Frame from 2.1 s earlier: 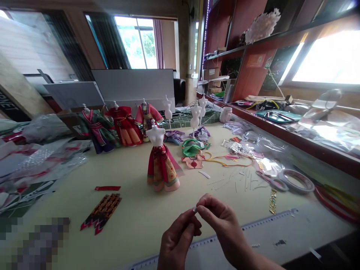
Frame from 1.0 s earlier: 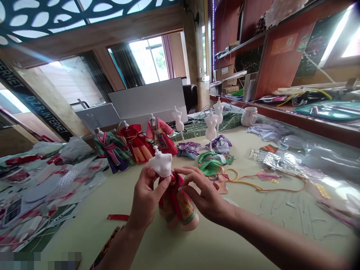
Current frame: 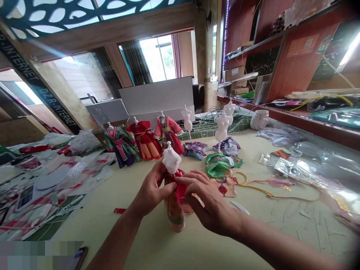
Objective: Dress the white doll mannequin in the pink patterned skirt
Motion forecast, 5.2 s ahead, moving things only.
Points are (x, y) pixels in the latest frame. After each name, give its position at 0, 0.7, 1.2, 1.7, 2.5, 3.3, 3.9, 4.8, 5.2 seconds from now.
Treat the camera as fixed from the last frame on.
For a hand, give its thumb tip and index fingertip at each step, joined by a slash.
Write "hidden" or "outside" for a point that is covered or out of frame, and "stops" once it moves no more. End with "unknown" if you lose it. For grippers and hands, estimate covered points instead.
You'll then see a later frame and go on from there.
right hand: (189, 196)/(185, 201) (182, 178)/(181, 182) (180, 174)/(177, 180) (179, 174)/(177, 178) (181, 172)/(177, 177) (180, 172)/(176, 176) (180, 172)/(175, 175) (176, 173)/(177, 171) (173, 175)/(181, 168)

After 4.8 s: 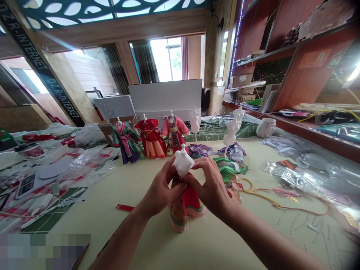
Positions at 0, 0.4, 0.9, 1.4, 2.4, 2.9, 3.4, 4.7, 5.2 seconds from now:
white mannequin in pink patterned skirt: (185, 191) (185, 190) (184, 190) (183, 192) (180, 194) (180, 196) (180, 198) (178, 196) (177, 195)
left hand: (187, 181)/(181, 154) (185, 182)/(181, 155) (184, 181)/(179, 153) (184, 183)/(180, 156) (182, 180)/(181, 162) (181, 179)/(181, 163) (183, 184)/(181, 167) (181, 182)/(181, 166) (180, 182)/(180, 164)
right hand: (188, 174)/(191, 172) (185, 175)/(194, 169) (189, 171)/(192, 171) (191, 172)/(192, 174) (187, 175)/(185, 179) (186, 176)/(184, 179) (184, 177)/(183, 180) (189, 179)/(187, 186) (189, 180)/(185, 185)

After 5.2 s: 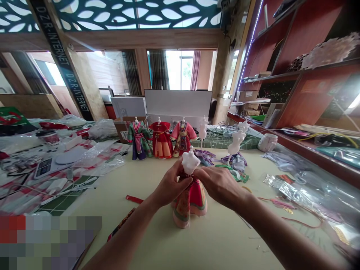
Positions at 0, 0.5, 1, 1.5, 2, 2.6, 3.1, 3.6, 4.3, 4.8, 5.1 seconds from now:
right hand: (201, 176)/(197, 180) (200, 176)/(198, 180) (200, 174)/(199, 179) (202, 175)/(200, 178) (200, 174)/(200, 180) (199, 173)/(199, 179) (200, 175)/(201, 181) (198, 173)/(199, 179) (197, 173)/(197, 176) (196, 175)/(195, 177) (197, 179)/(191, 174)

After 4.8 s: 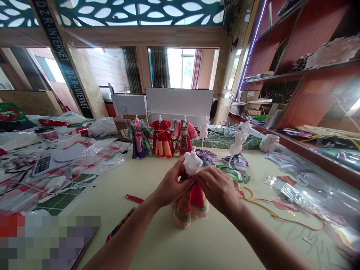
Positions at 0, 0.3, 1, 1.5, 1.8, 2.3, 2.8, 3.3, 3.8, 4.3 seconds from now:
left hand: (196, 178)/(195, 162) (195, 177)/(194, 162) (197, 177)/(197, 166) (196, 179)/(196, 165) (197, 180)/(197, 165) (200, 181)/(199, 165) (200, 182)/(197, 167) (194, 183)/(193, 170) (196, 181)/(193, 175) (194, 182)/(190, 171)
right hand: (198, 176)/(197, 178) (199, 179)/(193, 174) (199, 187)/(192, 175) (193, 175)/(191, 173) (193, 175)/(190, 173) (193, 176)/(193, 175) (197, 175)/(194, 177) (201, 183)/(195, 176) (199, 187)/(194, 173) (203, 182)/(200, 171)

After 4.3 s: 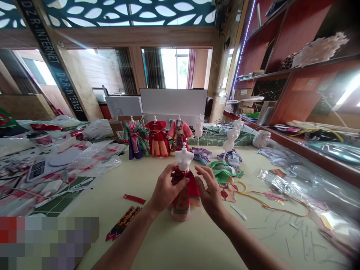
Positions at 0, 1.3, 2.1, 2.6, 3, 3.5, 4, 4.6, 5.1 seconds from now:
left hand: (188, 177)/(184, 168) (181, 177)/(174, 164) (171, 207)/(166, 194) (175, 211)/(172, 198) (171, 214)/(172, 212) (176, 220)/(175, 232) (180, 221)/(180, 216) (179, 221)/(180, 217) (186, 178)/(180, 168)
right hand: (197, 177)/(193, 167) outside unknown

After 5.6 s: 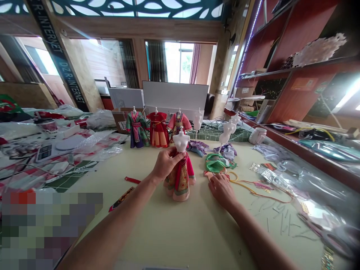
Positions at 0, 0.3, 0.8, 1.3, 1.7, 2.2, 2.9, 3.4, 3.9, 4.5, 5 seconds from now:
white mannequin in pink patterned skirt: (181, 165) (180, 155) stops
peach embroidered fabric piece: (213, 176) (213, 176) (213, 176) (213, 176) (213, 176) (214, 178) (210, 182) (206, 183) stops
left hand: (186, 152)/(185, 151) (185, 145)/(184, 143) (184, 145)/(183, 143) (176, 144)/(169, 138) (187, 201)/(187, 183) (185, 204)/(188, 204) (186, 178)/(185, 180) (178, 171)/(177, 174) (175, 141)/(171, 135) (183, 135)/(180, 130) (181, 142)/(177, 132)
right hand: (211, 182)/(210, 183) (211, 182)/(210, 183) (211, 181)/(211, 184) (210, 181)/(210, 185) (210, 181)/(210, 185) (214, 177)/(215, 182) (211, 177)/(212, 181) (208, 182)/(207, 184) (194, 158)/(191, 160) (189, 152)/(186, 154) (190, 158)/(189, 160)

